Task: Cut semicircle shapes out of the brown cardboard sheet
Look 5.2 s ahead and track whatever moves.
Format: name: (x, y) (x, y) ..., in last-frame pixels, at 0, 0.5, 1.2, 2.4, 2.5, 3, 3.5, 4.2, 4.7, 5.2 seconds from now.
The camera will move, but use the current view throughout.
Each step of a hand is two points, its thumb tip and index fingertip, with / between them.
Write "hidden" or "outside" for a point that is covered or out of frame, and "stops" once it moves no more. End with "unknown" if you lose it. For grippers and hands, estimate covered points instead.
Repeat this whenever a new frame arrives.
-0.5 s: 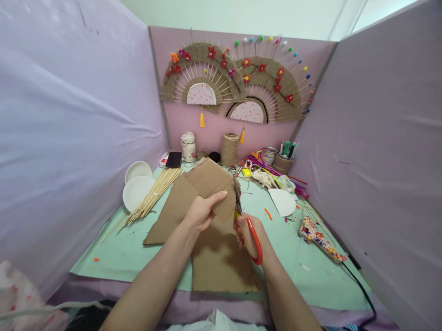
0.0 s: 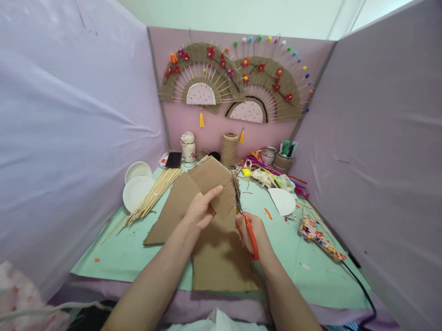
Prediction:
small brown cardboard piece: (215, 185) (213, 186) (215, 188) (214, 189) (214, 189) (215, 188) (217, 191) (217, 193) (216, 193) (217, 197)
right hand: (234, 213)/(238, 230) (241, 218)/(226, 222) (240, 217)/(230, 225) (235, 216)/(236, 233) (235, 215)/(237, 233) (237, 219)/(231, 226) (239, 218)/(231, 221) (234, 215)/(240, 231) (234, 215)/(241, 231) (241, 220)/(232, 227)

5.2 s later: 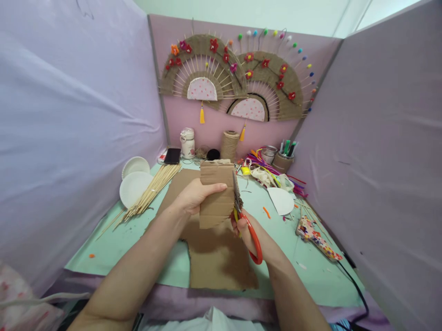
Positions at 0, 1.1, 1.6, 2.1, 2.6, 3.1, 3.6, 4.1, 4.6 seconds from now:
red and yellow handled scissors: (242, 216) (246, 218) (244, 220) (244, 220) (245, 221) (248, 222) stops
small brown cardboard piece: (217, 195) (219, 199) (217, 201) (218, 203) (219, 205) (218, 206) (218, 209) stops
left hand: (228, 186)/(227, 179) (231, 190)/(230, 184) (228, 188)/(228, 183) (230, 190)/(230, 185) (231, 192)/(231, 188) (231, 194)/(231, 190) (231, 192)/(232, 193) stops
right hand: (241, 219)/(231, 225) (236, 217)/(245, 234) (241, 223)/(238, 234) (237, 224)/(237, 233) (239, 224)/(242, 238) (238, 224)/(250, 239) (246, 231)/(242, 238) (240, 228)/(241, 238) (239, 228)/(250, 243)

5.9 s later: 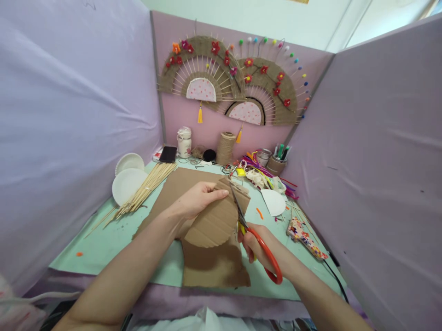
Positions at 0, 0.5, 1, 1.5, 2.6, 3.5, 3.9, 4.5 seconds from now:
red and yellow handled scissors: (247, 229) (248, 229) (249, 225) (247, 228) (248, 225) (245, 225) (245, 222) (244, 219)
small brown cardboard piece: (215, 216) (216, 217) (217, 215) (214, 216) (217, 215) (210, 208) stops
left hand: (232, 192)/(230, 200) (232, 193)/(233, 198) (232, 191)/(232, 197) (227, 183)/(224, 195) (228, 188)/(229, 197) (226, 183)/(221, 192) (228, 185)/(221, 195) (228, 185)/(228, 193)
right hand: (241, 232)/(245, 248) (241, 234)/(246, 249) (240, 224)/(251, 244) (242, 227)/(243, 244) (239, 222)/(249, 243) (243, 225)/(236, 236) (241, 224)/(236, 233) (236, 223)/(238, 232)

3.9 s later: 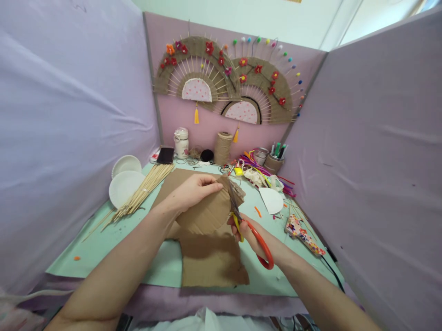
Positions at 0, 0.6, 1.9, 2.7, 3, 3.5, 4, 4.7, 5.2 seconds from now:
small brown cardboard piece: (207, 209) (206, 206) (206, 209) (206, 206) (207, 207) (206, 206) (208, 206) (208, 204) (203, 200)
left hand: (224, 184)/(218, 194) (224, 184)/(225, 192) (224, 183)/(220, 195) (225, 181)/(221, 193) (227, 182)/(221, 194) (225, 180)/(224, 191) (225, 182)/(223, 191) (226, 182)/(222, 192) (221, 177)/(222, 184)
right hand: (238, 223)/(234, 232) (233, 221)/(236, 231) (240, 223)/(235, 234) (250, 225)/(236, 232) (243, 222)/(236, 231) (233, 219)/(238, 230) (235, 219)/(241, 234) (246, 220)/(237, 234) (239, 227)/(242, 240)

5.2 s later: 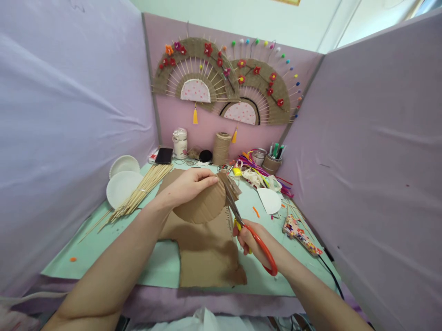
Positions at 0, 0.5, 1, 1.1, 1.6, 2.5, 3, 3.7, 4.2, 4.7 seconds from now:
red and yellow handled scissors: (242, 224) (243, 221) (245, 222) (245, 221) (248, 210) (245, 192) (256, 189) (252, 189) (254, 189) (257, 193)
small brown cardboard piece: (201, 200) (205, 212) (206, 211) (206, 211) (214, 208) (221, 193) (222, 187) (216, 185) (218, 185) (225, 180)
curved cardboard scrap strip: (233, 188) (240, 199) (242, 200) (242, 199) (250, 206) (269, 224) stops
left hand: (219, 178)/(220, 185) (228, 189)/(225, 198) (228, 187)/(222, 197) (228, 187)/(222, 197) (224, 185)/(224, 191) (205, 182)/(202, 183) (202, 184)/(199, 185) (199, 182)/(200, 178) (199, 183)/(203, 180) (201, 180)/(207, 179)
right hand: (237, 227)/(240, 241) (236, 224)/(234, 230) (234, 222)/(244, 234) (234, 222)/(245, 234) (240, 210)/(246, 227) (230, 195)/(238, 196) (239, 190)/(243, 193) (234, 193)/(240, 194) (236, 194)/(242, 196) (241, 192)/(247, 195)

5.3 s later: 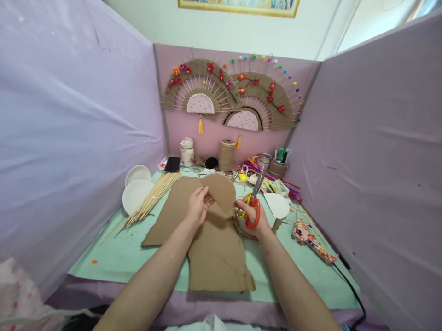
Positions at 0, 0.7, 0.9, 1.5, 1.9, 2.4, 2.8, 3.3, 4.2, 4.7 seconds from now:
red and yellow handled scissors: (253, 197) (244, 206) (241, 210) (249, 221) (248, 224) (251, 228) (255, 223) (253, 226) (256, 231) (253, 220)
small brown cardboard piece: (221, 191) (216, 220) (216, 225) (217, 226) (217, 231) (220, 233) (222, 233) (223, 237) (227, 240) (222, 230)
left hand: (211, 187)/(210, 189) (222, 202)/(225, 203) (224, 203)/(224, 207) (221, 205)/(224, 207) (220, 208)/(223, 211) (221, 209)/(225, 210) (223, 209)/(226, 211) (226, 214)/(230, 215) (230, 216)/(233, 217) (223, 208)/(226, 210)
right hand: (238, 200)/(242, 202) (230, 213)/(236, 209) (229, 218)/(234, 213) (244, 234)/(254, 227) (243, 236)/(255, 232) (245, 237)/(261, 239) (248, 234)/(262, 235) (244, 242)/(260, 235) (248, 237)/(268, 243) (245, 231)/(257, 231)

